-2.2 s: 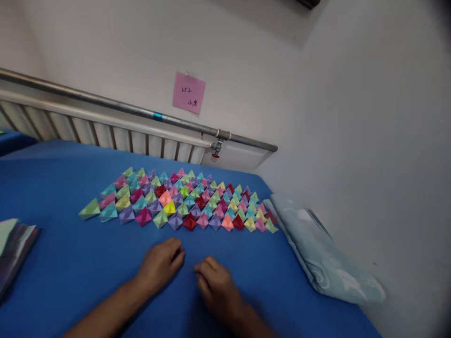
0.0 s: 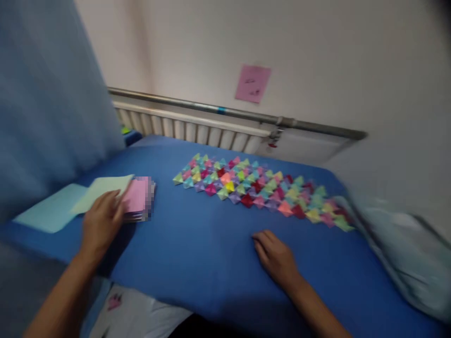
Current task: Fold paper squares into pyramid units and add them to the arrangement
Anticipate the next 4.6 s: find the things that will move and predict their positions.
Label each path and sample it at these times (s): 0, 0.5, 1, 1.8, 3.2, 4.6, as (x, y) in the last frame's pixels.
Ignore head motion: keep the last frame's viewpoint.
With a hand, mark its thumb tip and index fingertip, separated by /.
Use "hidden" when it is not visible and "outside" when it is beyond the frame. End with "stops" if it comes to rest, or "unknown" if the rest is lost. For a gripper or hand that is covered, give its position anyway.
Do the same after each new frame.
pink paper square: (135, 195) (138, 192) (140, 189) (211, 255) (237, 257) (239, 258)
pale green paper sheet: (101, 192) (159, 204) stops
right hand: (258, 240)/(250, 239) (258, 240)/(251, 239) (259, 239)/(251, 238) (260, 244)/(252, 244) (256, 271)/(250, 267) (257, 275)/(258, 246)

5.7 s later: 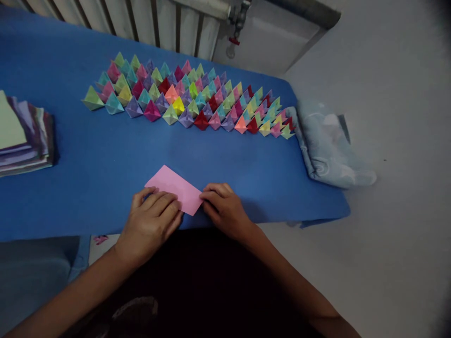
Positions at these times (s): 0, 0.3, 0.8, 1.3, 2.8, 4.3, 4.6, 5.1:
pink paper square: (174, 191) (173, 187) (173, 185) (174, 185) (175, 186) (199, 199) (198, 197) (198, 195)
left hand: (180, 209)/(183, 206) (179, 206)/(182, 203) (179, 199)/(178, 201) (179, 194)/(173, 197) (163, 215)/(175, 203) (189, 206)/(194, 205) (198, 211)/(197, 207) (194, 209)/(195, 207)
right hand: (204, 200)/(195, 199) (205, 198)/(200, 196) (205, 194)/(202, 196) (205, 192)/(205, 198) (202, 196)/(195, 190) (215, 197)/(205, 184) (217, 196)/(213, 193) (221, 199)/(214, 197)

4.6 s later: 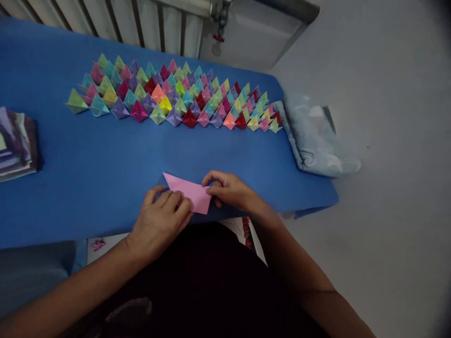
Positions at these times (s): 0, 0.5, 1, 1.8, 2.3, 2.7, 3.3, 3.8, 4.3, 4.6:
pink paper square: (189, 194) (189, 192) (185, 188) (186, 189) (185, 188) (183, 187) (184, 190) (187, 178) (190, 96) (191, 103)
left hand: (188, 208)/(188, 204) (185, 206)/(186, 205) (187, 200)/(185, 201) (184, 196)/(182, 198) (171, 202)/(193, 195) (172, 207)/(192, 197) (163, 218)/(180, 205) (176, 192)/(170, 177) (191, 101)/(184, 110) (189, 106)/(183, 119)
right hand: (208, 191)/(203, 189) (213, 195)/(205, 193) (210, 189)/(209, 192) (208, 187)/(209, 190) (209, 186)/(206, 187) (201, 211)/(195, 193) (199, 194)/(198, 182) (199, 191)/(204, 195) (202, 113)/(208, 120) (200, 113)/(204, 121)

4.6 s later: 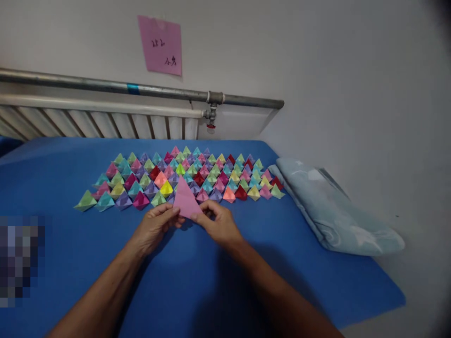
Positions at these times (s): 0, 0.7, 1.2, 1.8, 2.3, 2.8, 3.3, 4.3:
pink paper square: (185, 200) (198, 228) (202, 239) (202, 230) (188, 243) (179, 241) (182, 238) (185, 233)
left hand: (182, 207)/(179, 212) (189, 227)/(185, 233) (192, 235)/(188, 242) (189, 224)/(187, 233) (186, 217)/(189, 228) (183, 218)/(174, 227) (183, 218)/(178, 228) (190, 224)/(186, 228)
right hand: (194, 211)/(199, 215) (200, 211)/(201, 205) (196, 234)/(193, 221) (191, 227)/(194, 224) (191, 229)/(181, 228) (194, 236)/(178, 233) (184, 234)/(189, 235) (190, 221)/(198, 231)

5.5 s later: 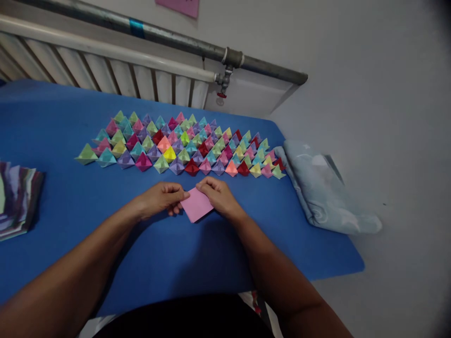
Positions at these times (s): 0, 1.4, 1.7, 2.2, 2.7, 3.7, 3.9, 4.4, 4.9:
pink paper square: (197, 204) (193, 235) (194, 251) (195, 245) stops
left hand: (195, 196)/(183, 203) (189, 233)/(171, 239) (191, 242)/(197, 240) (182, 242)/(192, 235) (180, 254)/(190, 245) (185, 245)/(182, 243) (185, 241)/(181, 243) (185, 240)/(178, 243) (185, 239)/(178, 242)
right hand: (196, 184)/(200, 191) (200, 231)/(195, 231) (200, 244)/(189, 241) (210, 247)/(205, 233) (204, 263)/(200, 244) (207, 241)/(206, 241) (207, 237)/(207, 241) stops

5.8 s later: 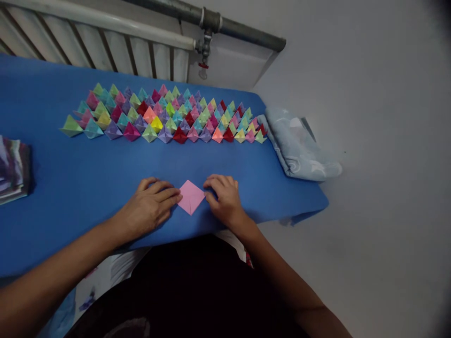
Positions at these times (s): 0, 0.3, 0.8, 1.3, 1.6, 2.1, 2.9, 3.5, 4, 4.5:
pink paper square: (190, 197) (188, 198) (188, 197) (187, 197) (187, 197) (187, 197) (188, 197) (193, 196) (190, 198) (187, 186)
left hand: (171, 202)/(183, 199) (178, 204)/(181, 199) (180, 199)/(182, 194) (178, 199)/(180, 197) (179, 196)/(179, 196) (181, 192)/(174, 195) (178, 193)/(186, 193) (178, 200)/(191, 200) (186, 185)/(192, 184) (185, 189)/(171, 186)
right hand: (206, 191)/(201, 188) (196, 203)/(190, 198) (194, 204)/(190, 198) (190, 197)/(187, 198) (189, 194)/(189, 198) (189, 190)/(192, 198) (190, 193)/(183, 189) (207, 187)/(201, 178) (211, 194)/(205, 188) (214, 189)/(212, 181)

